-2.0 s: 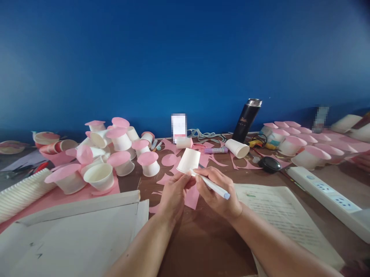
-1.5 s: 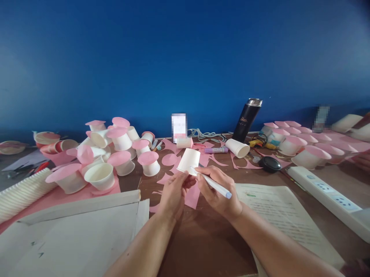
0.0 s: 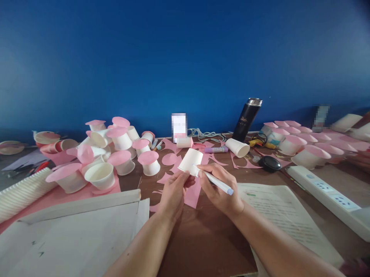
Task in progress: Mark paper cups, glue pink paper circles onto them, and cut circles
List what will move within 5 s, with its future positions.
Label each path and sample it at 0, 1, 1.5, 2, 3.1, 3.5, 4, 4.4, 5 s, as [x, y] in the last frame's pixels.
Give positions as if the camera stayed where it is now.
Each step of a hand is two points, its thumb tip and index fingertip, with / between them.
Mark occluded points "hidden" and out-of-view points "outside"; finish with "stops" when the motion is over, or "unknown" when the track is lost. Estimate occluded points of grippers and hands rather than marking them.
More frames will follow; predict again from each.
white paper cup: [191, 162] [190, 162] [190, 162] [190, 162] [190, 162] [188, 162] [189, 161] [188, 161] [180, 157]
left hand: [190, 170]/[192, 174] [190, 170]/[192, 173] [190, 170]/[191, 173] [189, 170]/[191, 173] [188, 169]/[190, 173] [187, 169]/[188, 173] [188, 169]/[189, 172] [186, 169]/[187, 170] [182, 169]/[180, 167]

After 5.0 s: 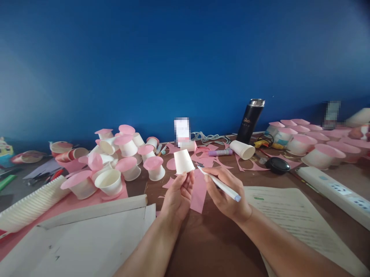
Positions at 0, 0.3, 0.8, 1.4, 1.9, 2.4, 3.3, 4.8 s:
white paper cup: [183, 162] [184, 162] [189, 162] [191, 163] [191, 163] [192, 165] [196, 167] [196, 167]
left hand: [186, 174]/[184, 172] [187, 174]/[186, 172] [191, 176]/[192, 175] [193, 176]/[194, 175] [193, 176]/[195, 174] [196, 176]/[197, 176] [196, 176]/[197, 179] [196, 176]/[197, 182]

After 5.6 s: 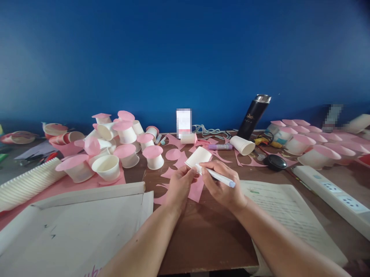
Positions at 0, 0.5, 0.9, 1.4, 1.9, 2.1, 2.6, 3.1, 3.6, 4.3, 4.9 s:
white paper cup: [198, 159] [198, 159] [197, 160] [191, 155] [186, 153] [187, 153] stops
white marker with lavender end: [219, 177] [218, 175] [219, 176] [224, 176] [221, 174] [219, 175] [212, 175] [212, 176] [211, 176] [212, 175] [217, 176]
left hand: [198, 167]/[198, 172] [198, 167]/[199, 173] [197, 166]/[198, 172] [192, 164]/[192, 165] [186, 164]/[186, 163] [187, 164]/[187, 163] [189, 165]/[189, 165] stops
right hand: [205, 171]/[201, 167] [205, 170]/[201, 165] [205, 170]/[202, 166] [211, 168]/[207, 160] [208, 169]/[205, 162] [207, 170]/[203, 162] [202, 171]/[196, 163] [202, 172]/[196, 164] [202, 172]/[196, 165] [201, 172]/[197, 165] [204, 170]/[200, 164]

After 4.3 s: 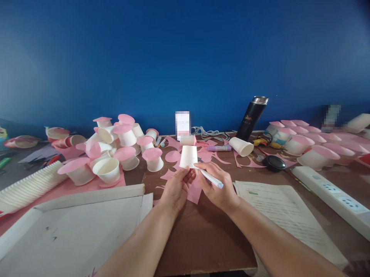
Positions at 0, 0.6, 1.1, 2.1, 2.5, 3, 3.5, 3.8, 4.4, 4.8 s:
white marker with lavender end: [210, 177] [214, 177] [212, 177] [211, 177] [212, 177] [211, 177] [211, 177] [211, 177] [214, 165] [219, 164]
right hand: [199, 174]/[195, 167] [202, 172]/[198, 166] [200, 174]/[196, 168] [200, 172]/[196, 167] [200, 173]/[196, 168] [199, 174]/[195, 168] [200, 173]/[196, 167] [200, 173]/[195, 168] [204, 160]/[202, 159] [204, 162]/[206, 161]

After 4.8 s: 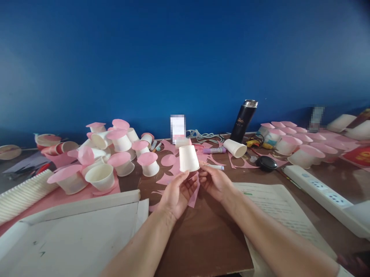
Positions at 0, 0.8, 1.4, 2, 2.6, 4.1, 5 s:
white marker with lavender end: [213, 166] [214, 177] [213, 180] [212, 180] [212, 181] [213, 180] [209, 181]
left hand: [188, 172]/[190, 170] [180, 168]/[181, 169] [181, 169]/[181, 169] stops
right hand: [199, 165]/[201, 164] [203, 169]/[196, 162] [199, 173]/[195, 169] [199, 174]/[194, 170] [198, 175]/[194, 172] [199, 173]/[194, 169] [196, 177]/[191, 171]

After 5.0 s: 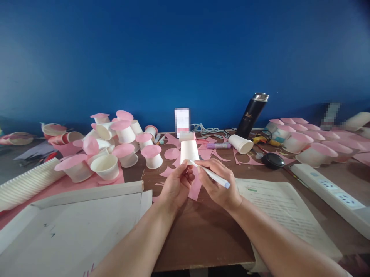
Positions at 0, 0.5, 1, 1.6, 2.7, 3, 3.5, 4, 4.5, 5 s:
left hand: [187, 161]/[188, 162] [186, 161]/[187, 162] [184, 160]/[185, 162] [178, 161]/[178, 159] [183, 161]/[181, 160] stops

